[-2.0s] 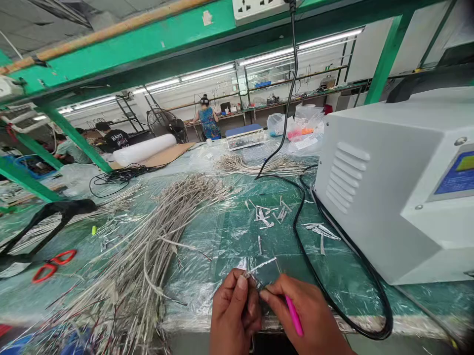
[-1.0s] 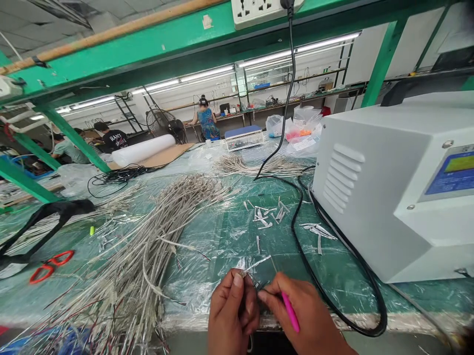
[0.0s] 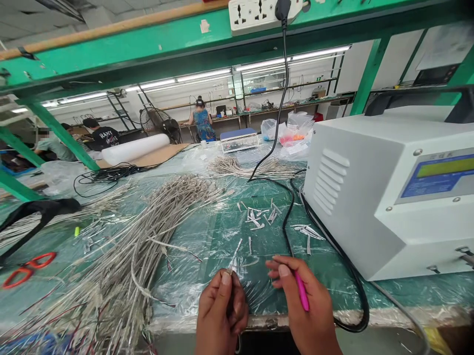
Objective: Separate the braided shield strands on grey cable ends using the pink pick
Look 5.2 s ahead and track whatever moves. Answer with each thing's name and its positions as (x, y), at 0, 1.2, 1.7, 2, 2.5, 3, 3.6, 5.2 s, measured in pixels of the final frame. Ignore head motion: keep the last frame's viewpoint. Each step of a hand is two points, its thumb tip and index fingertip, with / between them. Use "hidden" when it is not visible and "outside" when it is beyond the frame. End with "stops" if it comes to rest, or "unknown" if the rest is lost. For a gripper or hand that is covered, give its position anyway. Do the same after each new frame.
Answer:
pink pick: (301, 288) (284, 300) (295, 297) (295, 291) (294, 290) (290, 289) (310, 298) hidden
grey braided cable: (230, 269) (252, 282) (252, 281) (254, 284) (255, 282) (256, 282) (252, 278) (257, 280)
silver-white foil strip: (237, 250) (268, 266) (268, 266) (272, 267) (272, 269) (273, 269) (266, 263) (270, 263)
left hand: (230, 268)/(238, 287) (252, 279)/(256, 304) (253, 281)/(260, 294) (257, 284)/(261, 297) (253, 280)/(262, 302) (254, 283)/(259, 309) (253, 277)/(262, 289) (254, 281)/(263, 291)
right hand: (282, 268)/(273, 260) (267, 280)/(261, 289) (272, 276)/(263, 274) (270, 272)/(262, 268) (268, 272)/(261, 274) (264, 277)/(260, 281) (320, 308)/(292, 283) unknown

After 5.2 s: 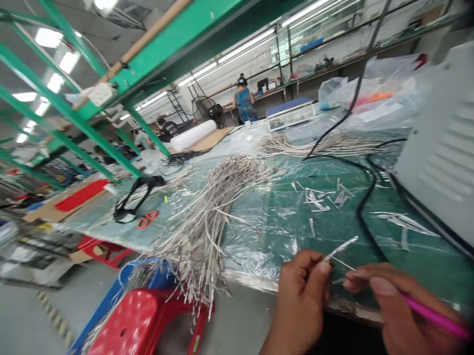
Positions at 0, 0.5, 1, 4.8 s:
silver-white foil strip: (345, 246) (345, 248) (332, 244) (351, 260)
left hand: (324, 260)/(334, 272) (331, 269)/(331, 274) (336, 270)/(321, 272) (329, 268)/(341, 292)

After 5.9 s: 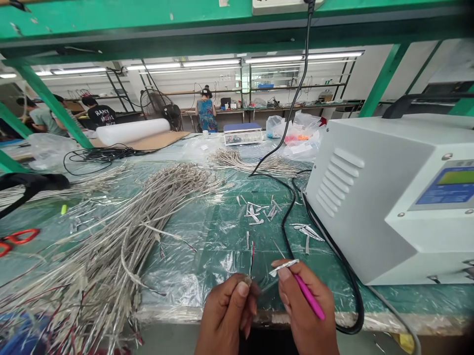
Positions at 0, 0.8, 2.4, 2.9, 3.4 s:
pink pick: (307, 293) (303, 277) hidden hidden (289, 317)
grey braided cable: (248, 280) (254, 285) hidden (254, 292) (242, 283)
silver-white foil strip: (285, 266) hidden hidden (292, 246) (292, 246)
left hand: (250, 279)/(258, 308) (259, 294)/(253, 301) unknown
right hand: (282, 267)/(274, 268) (278, 263)/(276, 249) unknown

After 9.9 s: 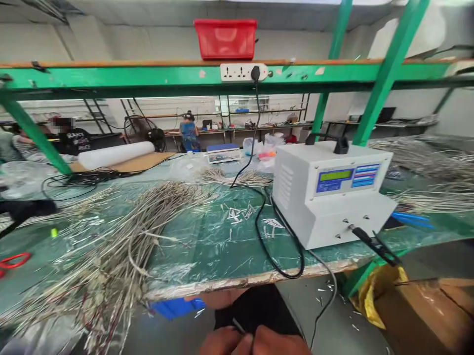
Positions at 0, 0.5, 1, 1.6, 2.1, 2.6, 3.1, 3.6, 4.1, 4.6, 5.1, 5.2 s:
pink pick: hidden (254, 250) (255, 252) (257, 254) (262, 252) (267, 250) (261, 254) (258, 260) (258, 258) (261, 263) stops

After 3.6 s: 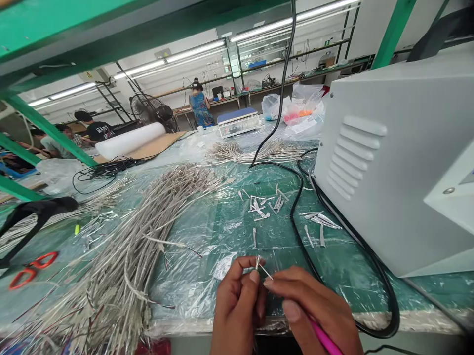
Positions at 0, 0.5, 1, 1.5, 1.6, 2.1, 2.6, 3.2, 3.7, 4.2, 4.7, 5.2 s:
pink pick: (320, 333) (317, 322) (326, 340) (323, 341) (322, 339) (335, 350) (329, 344) (333, 351) stops
left hand: (260, 265)/(264, 265) (259, 266)/(262, 264) (260, 267)/(263, 266) (261, 267)/(265, 265) (263, 268)/(266, 267) (264, 270)/(266, 267) (265, 270)/(266, 268) (263, 271)/(264, 273) stops
right hand: (289, 305)/(269, 292) (288, 293)/(268, 274) (290, 311)/(270, 294) (290, 306)/(270, 293) (288, 300)/(269, 286) (298, 314)/(275, 300) (295, 305)/(273, 294) (295, 313)/(271, 300) (294, 309)/(270, 296) (297, 312)/(275, 298) (297, 313)/(272, 305) (296, 312)/(271, 305)

